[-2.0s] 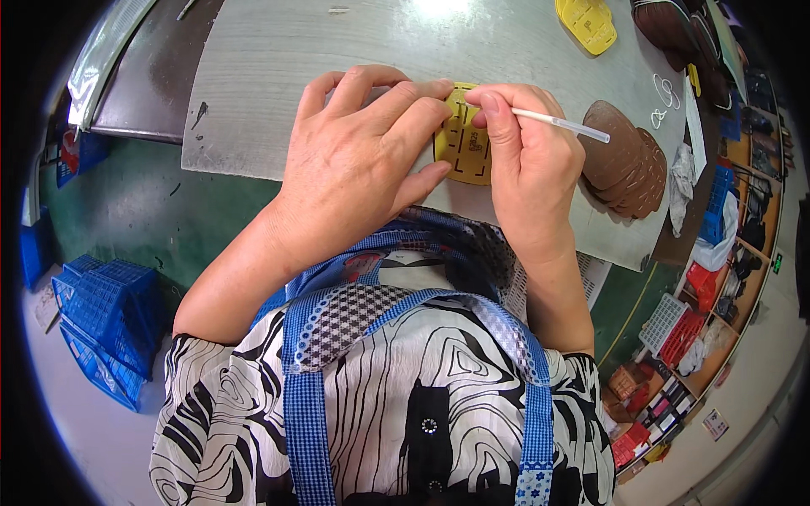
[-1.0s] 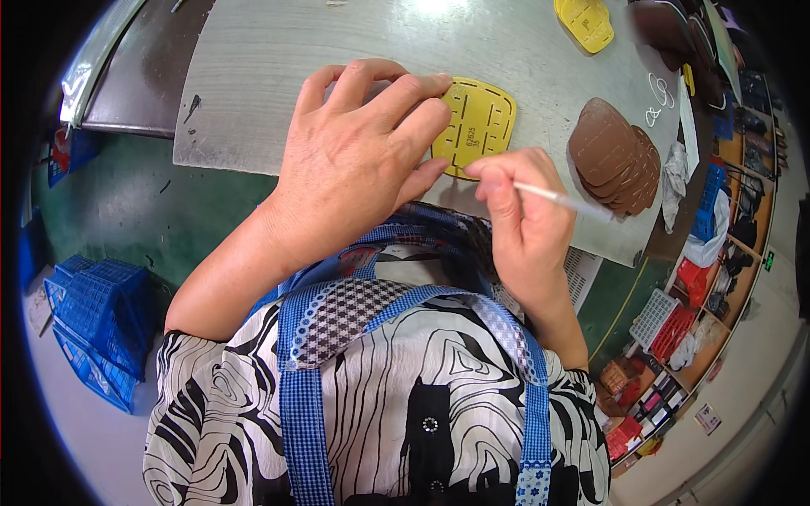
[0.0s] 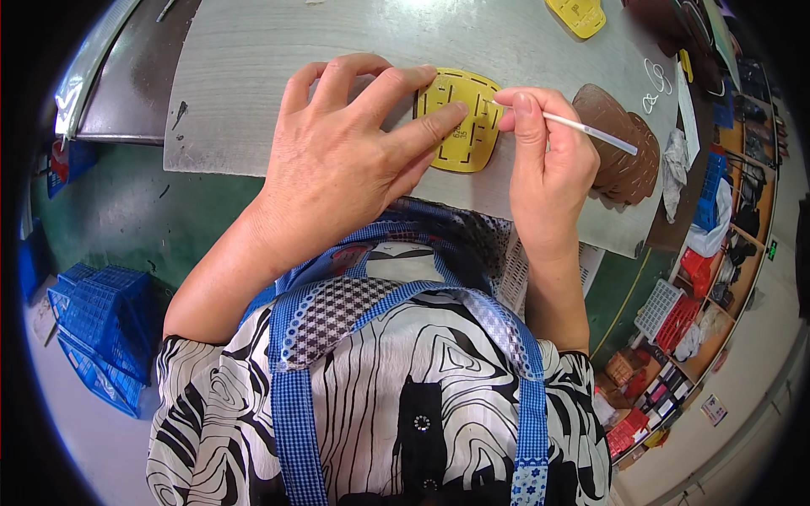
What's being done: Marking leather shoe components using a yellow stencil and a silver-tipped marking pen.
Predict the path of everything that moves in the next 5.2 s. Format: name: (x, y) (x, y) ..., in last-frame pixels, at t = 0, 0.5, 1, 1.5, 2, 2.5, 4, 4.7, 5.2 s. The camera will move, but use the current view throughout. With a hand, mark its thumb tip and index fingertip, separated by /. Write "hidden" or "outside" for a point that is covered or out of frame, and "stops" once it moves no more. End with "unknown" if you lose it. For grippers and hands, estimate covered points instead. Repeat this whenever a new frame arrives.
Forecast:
yellow slotted stencil: (459, 120) (459, 120) (444, 122) (645, 123) (449, 122) (443, 116) stops
silver-tipped white marking pen: (563, 121) (546, 189) (501, 149) (670, 204) (546, 128) (528, 116) (498, 62) (497, 82) (532, 122)
brown leather piece: hidden hidden hidden (612, 143) (593, 123) stops
brown leather piece: hidden hidden outside outside (421, 95) (433, 111) hidden hidden hidden
left hand: (409, 148)/(458, 113) (409, 146)/(456, 110) (392, 138)/(443, 65) (343, 107)/(366, 26) (393, 161)/(412, 120) (411, 164)/(421, 108) (407, 152)/(409, 118) (403, 153)/(406, 96) (405, 148)/(402, 94)
right hand: (514, 96)/(502, 104) (495, 158)/(490, 158) (451, 124)/(494, 100) (667, 151)/(665, 136) (486, 99)/(490, 81) (476, 96)/(485, 74) (458, 56)/(454, 65) (438, 75)/(444, 81) (451, 119)/(453, 128)

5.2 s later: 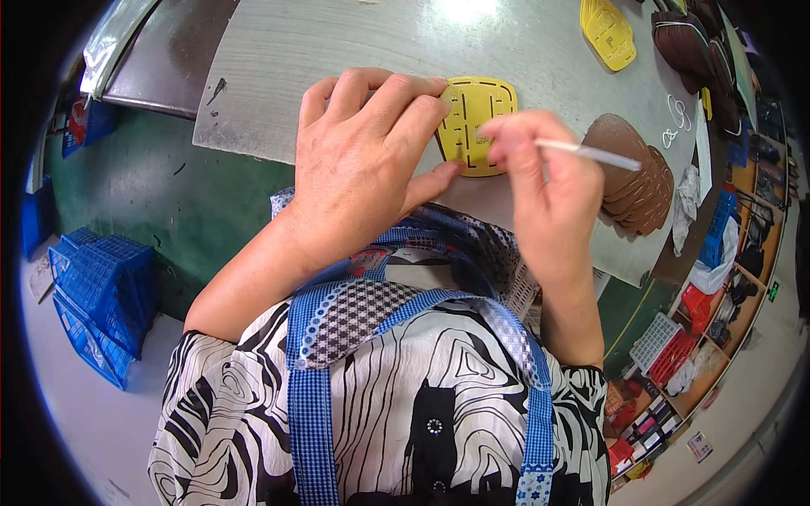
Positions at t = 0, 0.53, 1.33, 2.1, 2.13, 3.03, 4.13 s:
yellow slotted stencil: (473, 125) (473, 125) (473, 125) (473, 125) (473, 125) (486, 141) (478, 140)
silver-tipped white marking pen: (562, 147) (547, 199) (572, 184) (583, 193) (583, 193) (545, 147) (560, 153)
brown leather piece: hidden hidden hidden hidden hidden outside (472, 131)
right hand: (487, 135)/(486, 143) (499, 173)/(494, 182) (530, 157)/(515, 167) (537, 167)/(525, 174) (531, 167)/(520, 174) (517, 134)/(538, 107) (511, 121)/(524, 111)

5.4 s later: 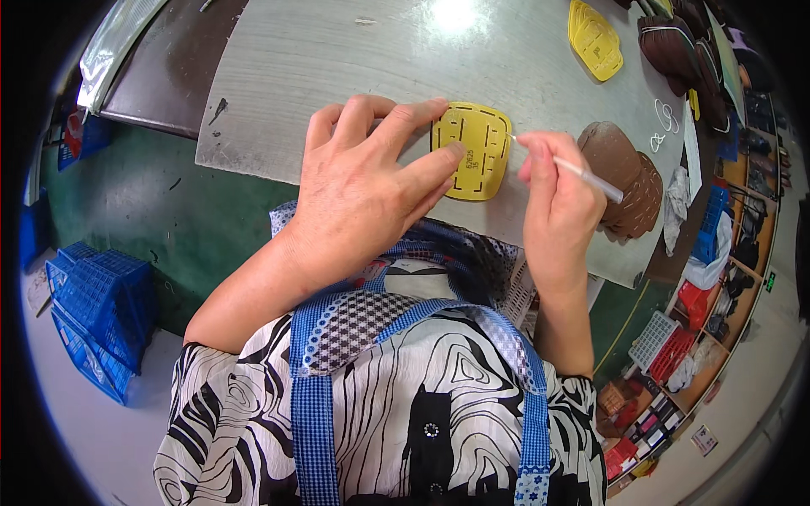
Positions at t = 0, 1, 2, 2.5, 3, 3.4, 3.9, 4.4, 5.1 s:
yellow slotted stencil: (472, 151) (472, 151) (472, 151) (472, 151) (472, 151) (472, 151) (479, 162) (604, 178) (475, 158)
silver-tipped white marking pen: (567, 166) (560, 160) (555, 177) (587, 169) (558, 216) (544, 193) (531, 177) (643, 246) (550, 162)
brown leather piece: hidden hidden hidden hidden hidden hidden outside (457, 99) (469, 154)
left hand: (431, 181)/(451, 154) (432, 177)/(436, 137) (433, 175)/(470, 145) (431, 173)/(469, 144) (430, 175)/(470, 144) (429, 173)/(470, 142) (437, 167)/(471, 101) (415, 202)/(444, 127) (436, 192)/(460, 144)
right hand: (530, 142)/(518, 145) (488, 144)/(480, 152) (509, 156)/(504, 159) (536, 145)/(517, 151) (511, 191)/(504, 198) (497, 168)/(496, 172) (516, 153)/(528, 132) (635, 192)/(637, 182) (508, 132)/(515, 125)

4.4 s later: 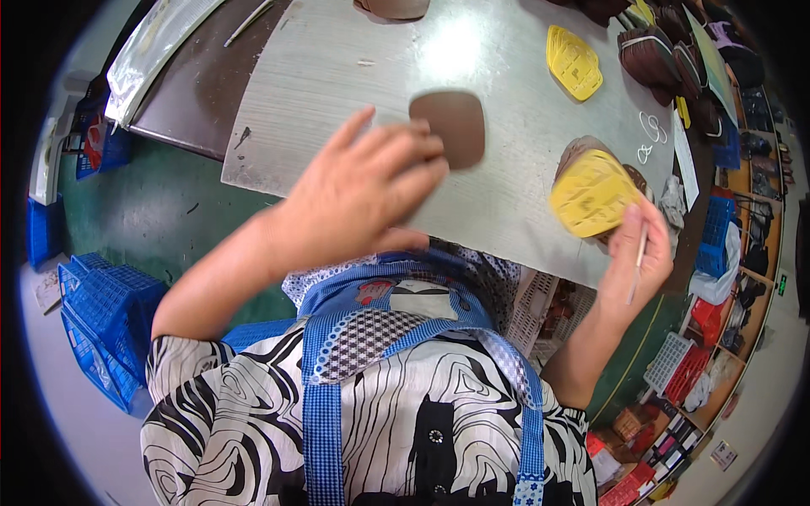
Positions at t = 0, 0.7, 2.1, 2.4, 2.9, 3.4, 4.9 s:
yellow slotted stencil: (595, 194) (469, 183) stops
silver-tipped white marking pen: (639, 256) (540, 183) (566, 182) (522, 158) (536, 200) (521, 244) (542, 233)
brown leather piece: (448, 129) (461, 179) hidden hidden hidden hidden hidden
left hand: (416, 227)/(440, 157) (435, 217)/(454, 171) (435, 211)/(443, 171) (435, 213)/(443, 163) (433, 210)/(434, 167) (435, 209)/(435, 164) (436, 205)/(467, 172)
right hand: (626, 204)/(628, 194) (499, 157)/(506, 150) (514, 166)/(504, 175) (472, 144)/(470, 149) (478, 189)/(474, 194) (471, 225)/(473, 231) (501, 208)/(496, 215)

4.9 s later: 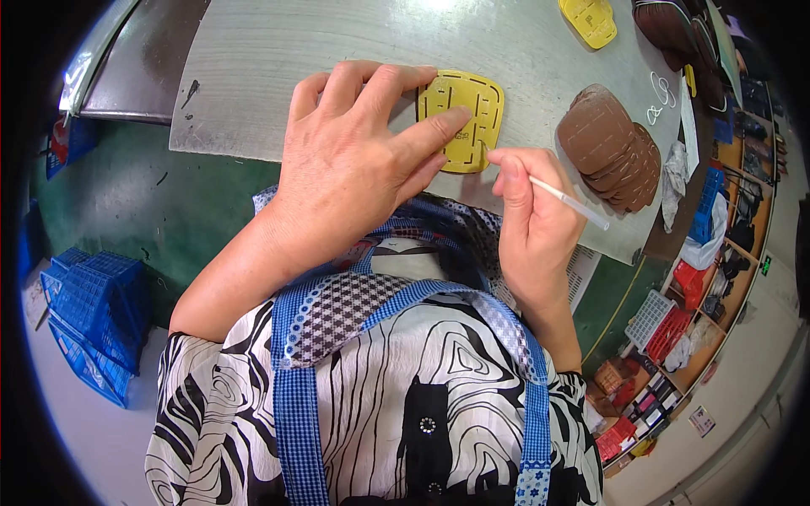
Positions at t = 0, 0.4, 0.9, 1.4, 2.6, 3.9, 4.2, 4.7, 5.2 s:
yellow slotted stencil: (462, 121) (467, 135) (615, 142) (456, 122) (449, 113) stops
silver-tipped white marking pen: (547, 188) (538, 143) (651, 219) (546, 127) (533, 62) (527, 72) (554, 148) (507, 102) (526, 88)
brown leather piece: hidden outside (423, 23) (446, 110) hidden hidden hidden hidden hidden
left hand: (424, 152)/(461, 115) (435, 149)/(469, 72) (390, 148)/(418, 62) (405, 153)/(433, 113) (413, 148)/(430, 119) (408, 147)/(426, 116) (408, 143)/(424, 111) (404, 144)/(416, 91) (411, 146)/(417, 95)
right hand: (502, 158)/(494, 165) (524, 114)/(528, 95) (647, 170)/(641, 161) (497, 92)/(494, 83) (488, 54)/(479, 64) (487, 58)/(485, 71) (508, 125)/(500, 134) (453, 91)/(456, 97) (474, 73)/(467, 82)

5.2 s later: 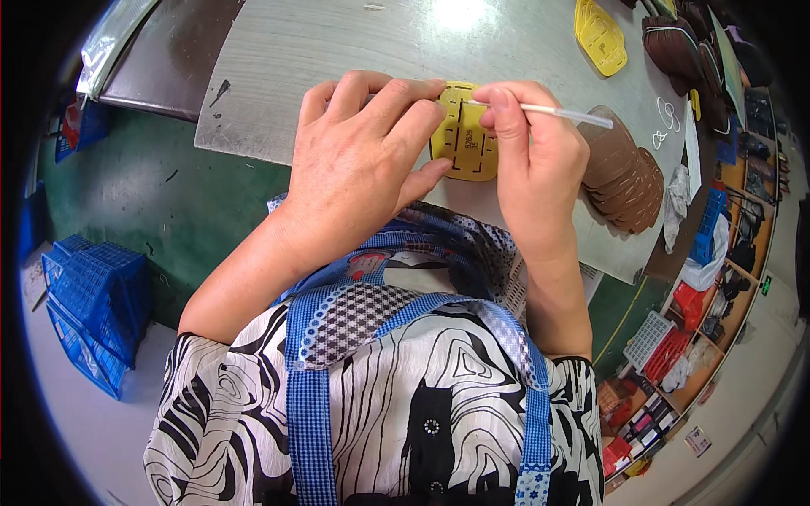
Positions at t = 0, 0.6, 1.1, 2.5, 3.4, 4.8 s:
yellow slotted stencil: (467, 132) (467, 132) (467, 132) (623, 156) (479, 147) (478, 145)
silver-tipped white marking pen: (539, 109) (580, 147) (543, 207) (643, 209) (552, 165) (560, 141)
brown leather piece: hidden hidden hidden outside (474, 142) hidden
left hand: (428, 159)/(437, 110) (426, 159)/(461, 120) (427, 155)/(467, 126) (378, 17)/outside (435, 174)/(462, 131) (433, 170)/(456, 138)
right hand: (492, 93)/(484, 101) (527, 123)/(511, 133) (497, 183)/(491, 189) (646, 169)/(650, 167) (513, 134)/(526, 124) (516, 115)/(505, 126)

